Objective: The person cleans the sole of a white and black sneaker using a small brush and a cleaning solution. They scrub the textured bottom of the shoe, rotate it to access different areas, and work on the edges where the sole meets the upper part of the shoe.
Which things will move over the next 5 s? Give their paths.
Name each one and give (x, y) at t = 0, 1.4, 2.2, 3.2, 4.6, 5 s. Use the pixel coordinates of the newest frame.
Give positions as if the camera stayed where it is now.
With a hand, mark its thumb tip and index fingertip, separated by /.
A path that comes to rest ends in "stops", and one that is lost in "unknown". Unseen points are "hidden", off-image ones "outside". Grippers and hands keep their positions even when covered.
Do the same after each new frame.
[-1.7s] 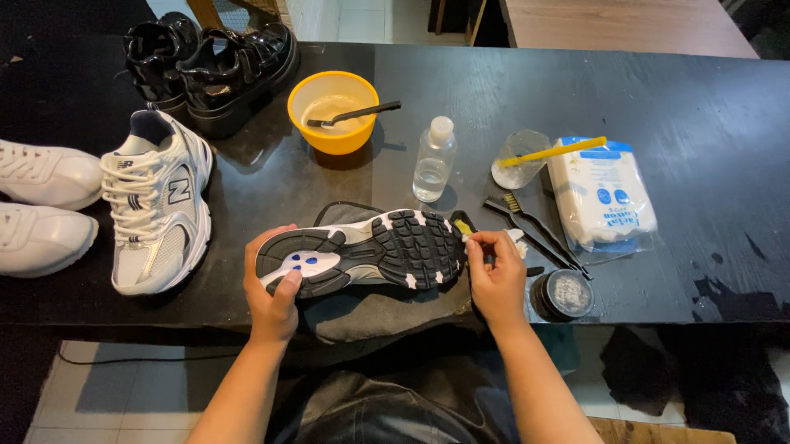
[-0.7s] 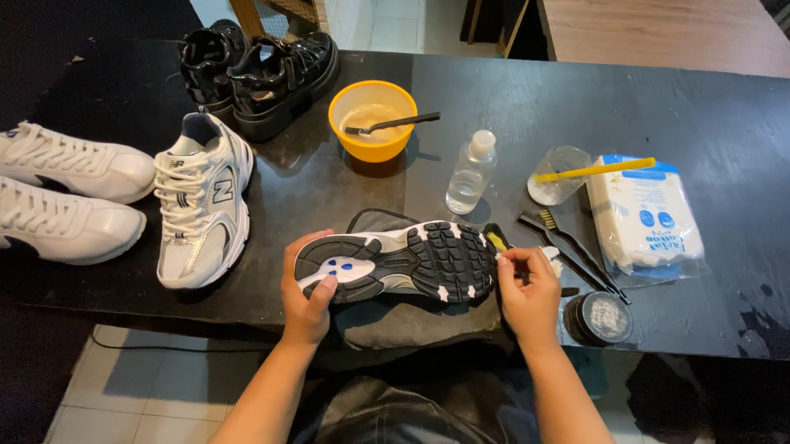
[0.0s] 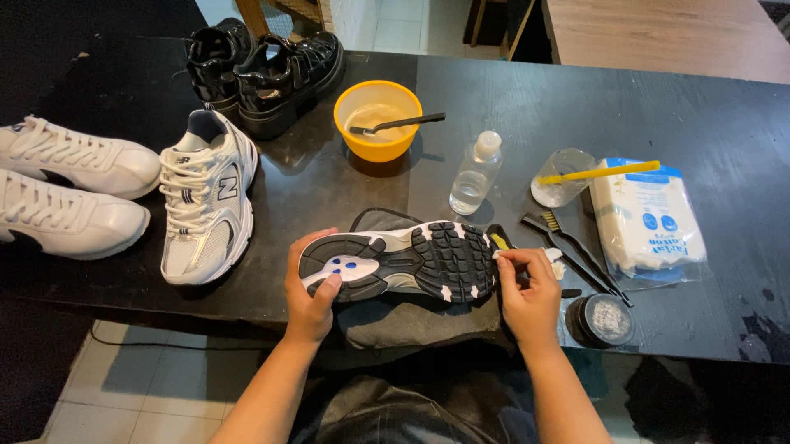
small white cotton wad: (497, 254) (491, 265) (492, 265) (496, 264) (499, 266) (494, 271)
left hand: (342, 276)/(328, 237) (418, 303)/(448, 221) stops
right hand: (504, 255)/(502, 258) (497, 268)/(492, 270) (500, 264)/(496, 265) (501, 264)/(499, 266) (505, 267)/(505, 269) (505, 272)/(503, 274)

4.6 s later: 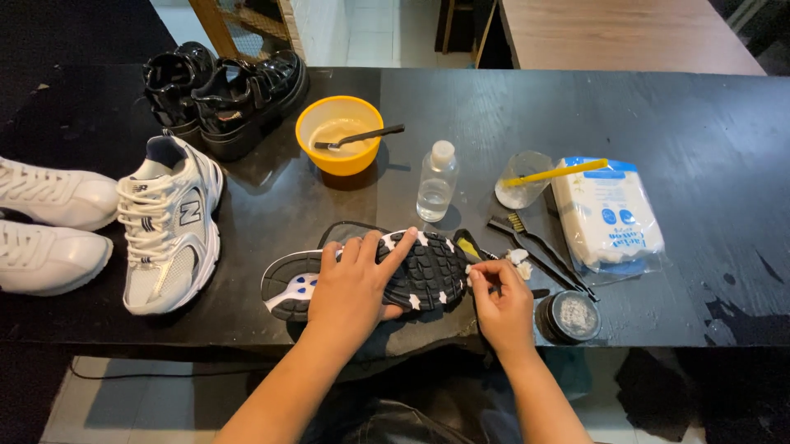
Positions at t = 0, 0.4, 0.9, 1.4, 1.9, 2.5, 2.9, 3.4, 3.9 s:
white and black sneaker: (365, 275) (364, 275) (364, 275) (388, 260) (370, 266) (360, 272) (354, 247) (344, 254) (366, 260)
small white cotton wad: (469, 270) (464, 275) (470, 279) (473, 267) (477, 255) (468, 273) (471, 271) (469, 271) (449, 286)
gray cleaning cloth: (411, 329) (411, 329) (411, 329) (411, 329) (411, 329) (411, 329) (411, 329) (437, 277) (473, 274)
left hand: (393, 315)/(412, 232) (392, 315)/(412, 232) (392, 317)/(412, 232) (383, 286)/(396, 264) (401, 327)/(404, 261) (401, 322)/(400, 282) (379, 287)/(349, 244) (264, 222)/(301, 201) (365, 278)/(376, 270)
right hand: (475, 270)/(475, 272) (475, 275)/(473, 278) (476, 280)/(474, 284) (490, 275)/(488, 269) (487, 256)/(486, 256) (476, 276)/(473, 274) (479, 269)/(476, 267) (479, 269)/(475, 268) (460, 290)/(457, 285)

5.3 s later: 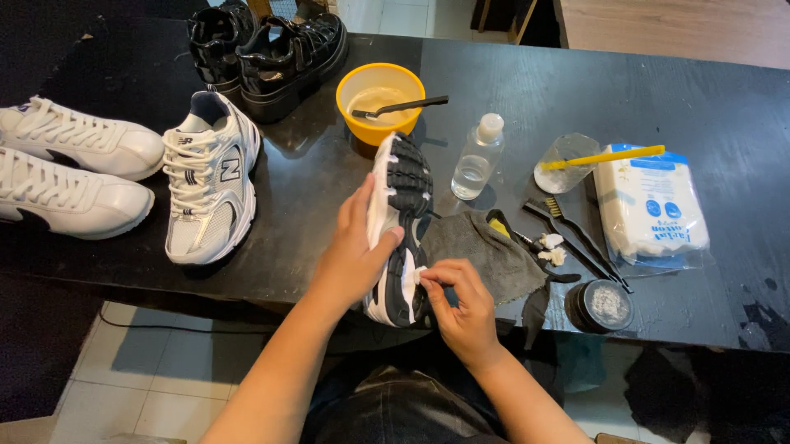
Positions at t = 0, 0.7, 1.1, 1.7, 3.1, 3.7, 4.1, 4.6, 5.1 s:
small white cotton wad: (420, 274) (415, 282) (411, 274) (410, 285) hidden (406, 295) (407, 307) (407, 323) (415, 298)
left hand: (400, 234)/(370, 179) (417, 248)/(393, 176) (413, 244)/(388, 175) (413, 243)/(389, 174) (413, 247)/(392, 177) (410, 240)/(389, 176) (413, 248)/(391, 178) (405, 244)/(388, 182) (412, 247)/(390, 177)
right hand: (426, 278)/(424, 273) (418, 280)/(416, 281) (417, 279)/(413, 275) (415, 286)/(416, 285) (417, 287)/(419, 285) (411, 294)/(410, 297) (412, 299)/(410, 300) (421, 332)/(410, 328) (419, 300)/(417, 302)

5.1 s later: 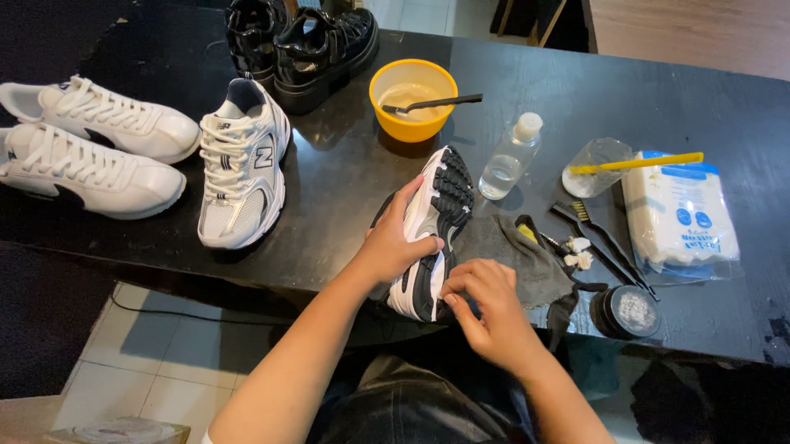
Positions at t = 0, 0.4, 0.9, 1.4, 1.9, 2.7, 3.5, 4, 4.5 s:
small white cotton wad: (442, 295) (440, 290) (437, 285) (434, 279) (436, 269) (438, 252) hidden hidden hidden
right hand: (446, 297)/(444, 298) (444, 284)/(442, 285) (447, 286)/(447, 287) (436, 281)/(437, 283) (437, 287)/(437, 288) (438, 259)/(439, 257) (436, 277)/(437, 276) (437, 276)/(438, 278) (440, 288)/(435, 289)

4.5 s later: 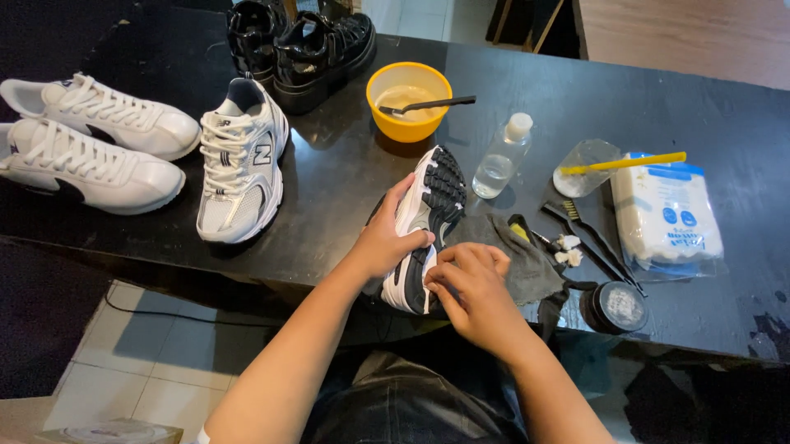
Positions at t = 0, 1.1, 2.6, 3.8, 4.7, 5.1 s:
right hand: (432, 284)/(426, 285) (429, 290)/(427, 292) (430, 256)/(427, 257) (432, 275)/(431, 273) (434, 254)/(434, 252) (434, 278)/(436, 279)

